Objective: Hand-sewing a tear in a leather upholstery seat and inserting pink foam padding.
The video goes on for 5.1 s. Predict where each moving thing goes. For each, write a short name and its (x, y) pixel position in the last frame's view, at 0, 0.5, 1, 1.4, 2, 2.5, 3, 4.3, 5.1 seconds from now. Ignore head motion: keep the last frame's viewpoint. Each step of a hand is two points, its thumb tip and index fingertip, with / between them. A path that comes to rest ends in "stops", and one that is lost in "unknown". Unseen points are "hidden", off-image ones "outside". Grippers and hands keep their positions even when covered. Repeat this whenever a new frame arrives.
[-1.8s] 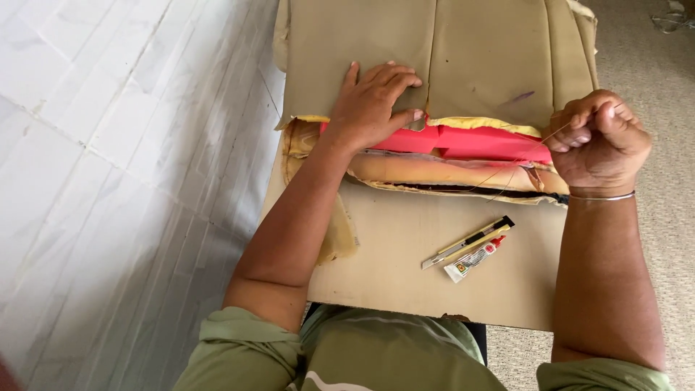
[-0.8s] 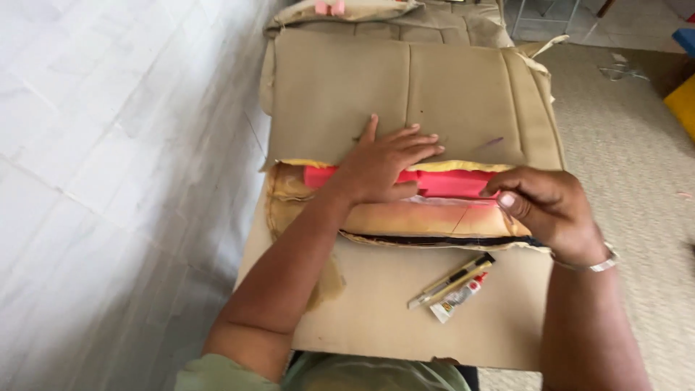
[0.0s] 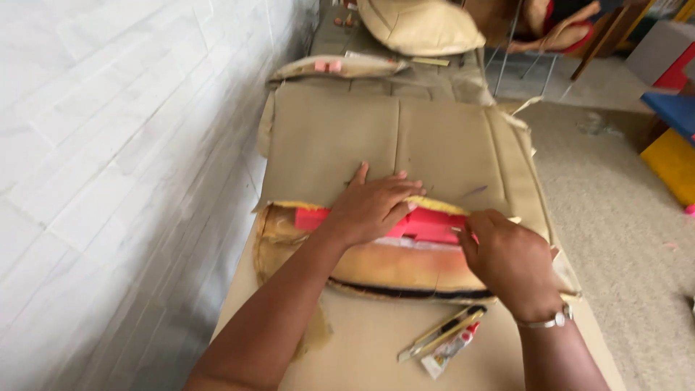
sewing needle with brown thread: (458, 230) (454, 228) (450, 227) (447, 225) (449, 219) hidden hidden hidden hidden
left hand: (412, 204)/(423, 191) (413, 205)/(424, 193) (410, 207)/(423, 194) (413, 208)/(425, 194) (415, 207)/(427, 194) (413, 207)/(425, 196) (415, 221)/(428, 195) (398, 249)/(404, 263) (447, 260)/(441, 263)
right hand: (461, 228)/(475, 233) (610, 217)/(612, 218) (546, 228)/(541, 231) (446, 227)/(464, 232) (460, 209)/(454, 214) (610, 195)/(617, 199) (484, 259)/(462, 237) (605, 182)/(594, 155) (636, 302)/(642, 311)

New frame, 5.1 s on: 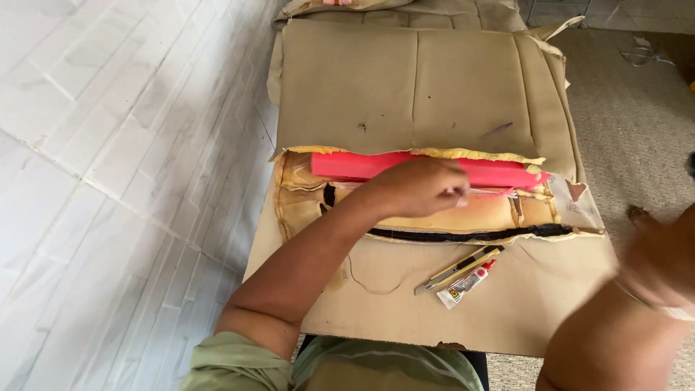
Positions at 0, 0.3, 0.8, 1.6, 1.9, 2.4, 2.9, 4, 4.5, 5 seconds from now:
beige leather seat cover: (421, 130) (424, 129) (418, 116) stops
sewing needle with brown thread: hidden hidden (533, 140) (501, 179) (532, 178) (508, 185) (495, 170) (488, 172) stops
left hand: (464, 198)/(457, 202) (446, 241)/(451, 222) (473, 187)/(474, 192) (472, 167)/(470, 167) (471, 172)/(472, 168) (474, 169)/(474, 167) (474, 156)/(468, 156) (476, 162)/(473, 158) (477, 165)/(472, 161) (475, 170)/(473, 165)
right hand: (663, 238)/(668, 248) (694, 221)/(687, 221) (545, 151)/(540, 148) (511, 187)/(509, 180) (550, 186)/(544, 178) (528, 203)/(522, 191) (511, 187)/(505, 182) (501, 187)/(495, 182) (489, 187)/(489, 181) (486, 184)/(486, 179)

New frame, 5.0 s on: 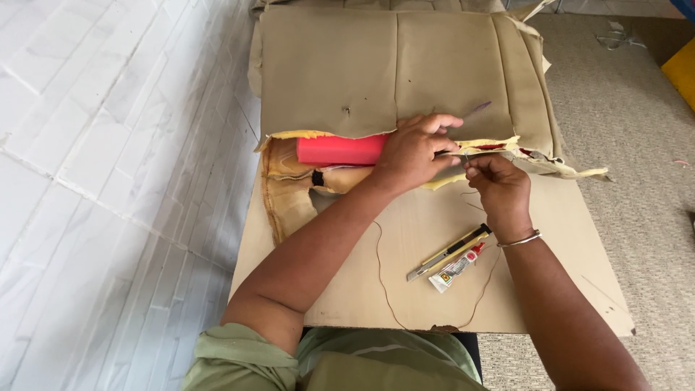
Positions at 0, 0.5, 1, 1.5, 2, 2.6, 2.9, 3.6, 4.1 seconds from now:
left hand: (458, 159)/(456, 154) (455, 157)/(451, 153) (458, 164)/(453, 163) (452, 153)/(450, 159) (455, 154)/(451, 158) (458, 158)/(454, 158) (459, 164)/(455, 162) (449, 139)/(453, 138) (450, 139)/(452, 138)
right hand: (469, 173)/(469, 168) (463, 184)/(459, 178) (463, 172)/(463, 169) (461, 186)/(458, 178) (461, 187)/(459, 182) (465, 176)/(463, 176) (466, 169)/(465, 171) (473, 173)/(467, 173) (472, 170)/(465, 171)

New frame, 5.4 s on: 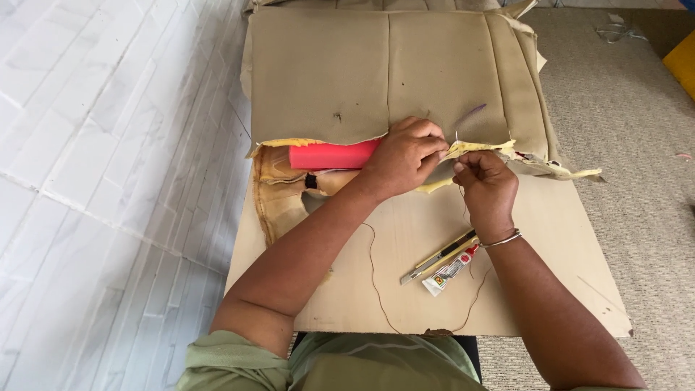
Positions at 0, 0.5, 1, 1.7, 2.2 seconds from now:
right hand: (456, 166)/(459, 164) (453, 178)/(455, 170) (456, 179)/(453, 181) (460, 167)/(460, 174) (470, 165)/(469, 176)

